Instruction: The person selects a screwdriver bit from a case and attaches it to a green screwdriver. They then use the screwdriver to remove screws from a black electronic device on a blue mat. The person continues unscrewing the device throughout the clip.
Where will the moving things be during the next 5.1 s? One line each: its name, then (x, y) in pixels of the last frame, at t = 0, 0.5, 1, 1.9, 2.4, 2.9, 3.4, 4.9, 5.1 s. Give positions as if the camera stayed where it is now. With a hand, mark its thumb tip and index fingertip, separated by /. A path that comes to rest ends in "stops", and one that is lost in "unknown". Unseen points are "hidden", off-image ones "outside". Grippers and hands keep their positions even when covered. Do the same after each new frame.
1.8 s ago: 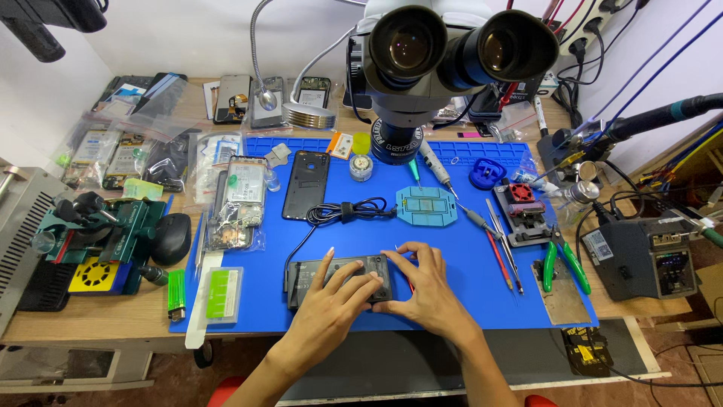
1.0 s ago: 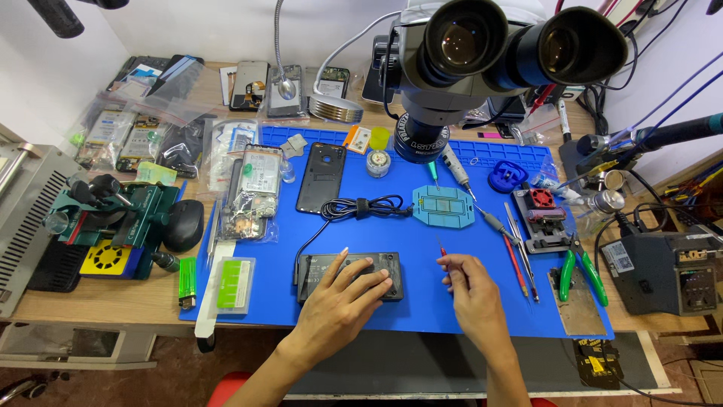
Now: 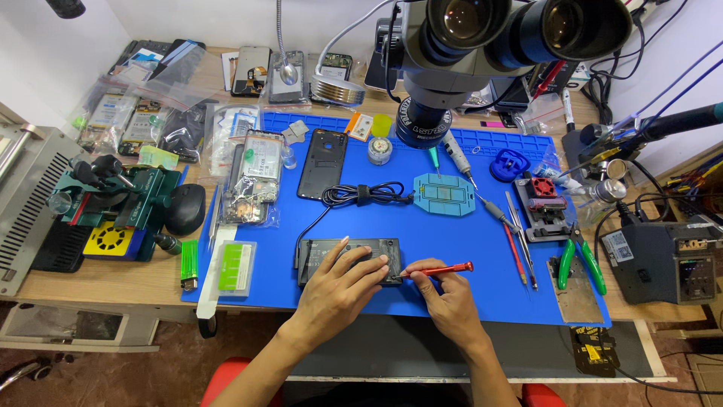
small red screwdriver: (441, 270) (441, 275) (440, 281) (453, 238) (454, 242) (457, 249) stops
left hand: (378, 283)/(387, 268) (379, 283)/(387, 268) (379, 284)/(387, 267) (381, 283)/(396, 277) (342, 251)/(341, 245) (170, 241)/(169, 250) (374, 283)/(367, 253) (379, 287)/(384, 265) (380, 287)/(385, 265)
right hand: (414, 273)/(405, 274) (415, 278)/(404, 277) (414, 280)/(404, 278) (443, 245)/(445, 239) (407, 219)/(403, 211) (409, 215)/(404, 211) (434, 198)/(430, 185) (404, 230)/(409, 210) (403, 231)/(408, 211)

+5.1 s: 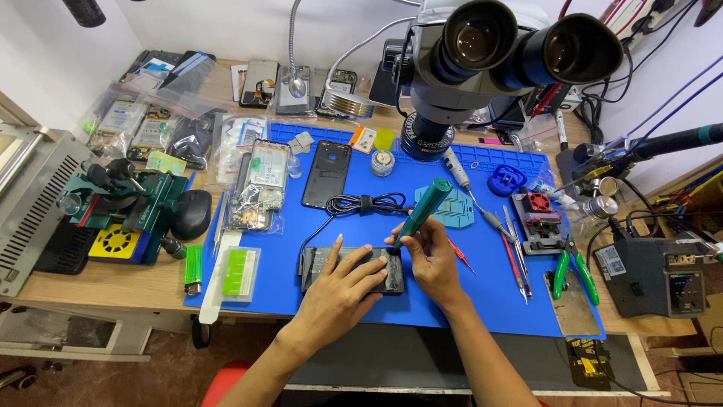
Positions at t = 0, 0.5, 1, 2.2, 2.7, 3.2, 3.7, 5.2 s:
green pen-shaped electric screwdriver: (423, 210) (404, 219) (414, 225) (450, 217) (443, 220) (444, 221) (436, 237) (433, 230)
clear plastic bit case with green label: (238, 274) (238, 274) (238, 274) (238, 274) (238, 274) (238, 274) (238, 274) (384, 270)
left hand: (381, 294)/(386, 272) (382, 293)/(386, 273) (379, 294)/(386, 272) (382, 292)/(387, 272) (383, 280)/(384, 255) (355, 259)/(362, 243) (299, 238)/(302, 225) (377, 275)/(373, 241)
right hand: (404, 239)/(409, 220) (396, 245)/(400, 231) (401, 250)/(403, 233) (465, 245)/(470, 223) (452, 243)/(462, 223) (458, 239)/(463, 222) (452, 255)/(454, 233) (411, 285)/(397, 261)

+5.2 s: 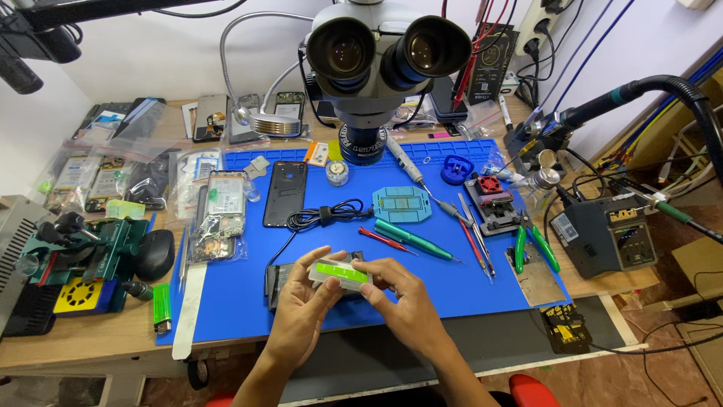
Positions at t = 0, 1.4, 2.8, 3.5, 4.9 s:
left hand: (334, 281)/(329, 249) (345, 284)/(324, 239) (347, 289)/(324, 237) stops
right hand: (364, 285)/(351, 265) (390, 240)/(381, 230) (389, 246)/(381, 238) (383, 248)/(375, 244) (377, 250)/(370, 244)

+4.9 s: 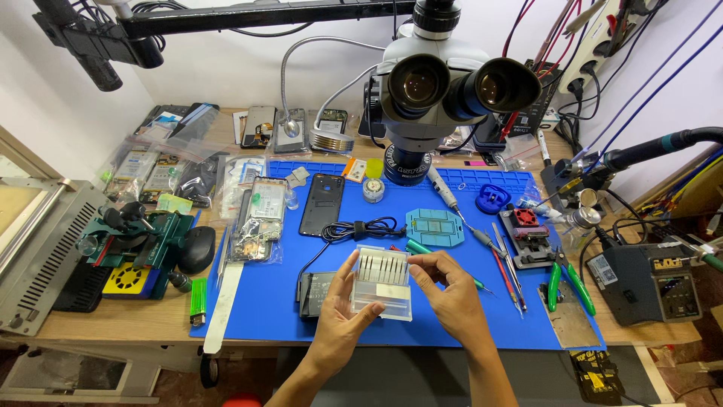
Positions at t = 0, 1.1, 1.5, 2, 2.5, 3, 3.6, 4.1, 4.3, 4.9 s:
clear plastic bit case with green label: (382, 283) (378, 282) (377, 277) (376, 277) (372, 276) (357, 272) (373, 295) (407, 250) (431, 219) (437, 220)
left hand: (382, 301)/(358, 249) (367, 291)/(351, 262) (361, 286)/(349, 261) (363, 287)/(348, 259) (371, 294)/(353, 258) (348, 280)/(330, 247) (362, 292)/(362, 288) (368, 294)/(358, 257) (367, 292)/(367, 268) (400, 320)/(407, 315)
right hand: (413, 269)/(406, 263) (404, 324)/(402, 266) (402, 303)/(399, 270) (416, 264)/(409, 252) (378, 271)/(374, 260) (430, 252)/(429, 258) (390, 300)/(385, 290) (424, 262)/(423, 251) (434, 234)/(444, 219) (403, 317)/(412, 310)

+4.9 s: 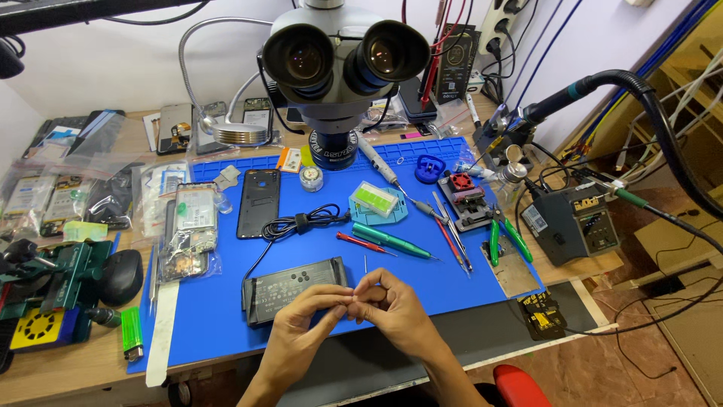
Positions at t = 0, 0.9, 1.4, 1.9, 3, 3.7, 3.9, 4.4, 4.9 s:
green pen-shaped electric screwdriver: (391, 241) (439, 246) (395, 258) (365, 302) (441, 272) (428, 287) (416, 290) stops
left hand: (345, 310)/(352, 303) (376, 272)/(376, 269) (388, 259)/(386, 238) (371, 274)/(377, 268) (358, 257)/(356, 258) (382, 245)/(386, 233) (376, 241)/(382, 238) stops
right hand: (350, 305)/(358, 296) (452, 212)/(459, 212) (388, 264)/(384, 250) (373, 293)/(356, 313) (428, 279)/(424, 274) (415, 293)/(410, 286) (404, 298)/(401, 288) (400, 298)/(396, 289) (405, 298)/(402, 290)

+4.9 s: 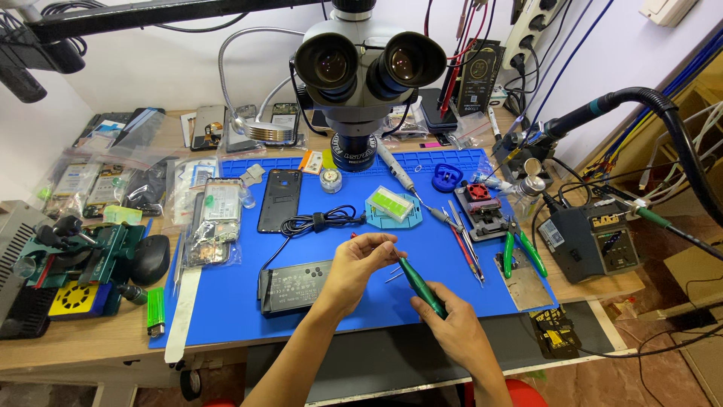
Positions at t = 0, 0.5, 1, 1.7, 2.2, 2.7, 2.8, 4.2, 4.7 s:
green pen-shaped electric screwdriver: (421, 287) (417, 288) (410, 296) (404, 294) (431, 286) (426, 278) (426, 277) (416, 281) (437, 240)
thin metal screwdriver bit: (396, 254) (393, 254) (389, 249) (388, 238) (435, 226) (426, 221) (425, 222) hidden (392, 283)
left hand: (392, 244)/(396, 242) (392, 246)/(396, 243) (389, 248)/(395, 245) (405, 268)/(408, 272) (380, 285)/(377, 272) (346, 302)/(347, 285) (345, 302)/(346, 285) (342, 295)/(337, 280) (342, 295)/(341, 275)
right hand: (413, 299)/(411, 292) (410, 301)/(409, 290) (402, 307)/(390, 291) (397, 310)/(387, 285) (428, 301)/(418, 269) (422, 292)/(414, 265) (422, 290)/(414, 264) (442, 331)/(411, 263) (444, 239)/(426, 220)

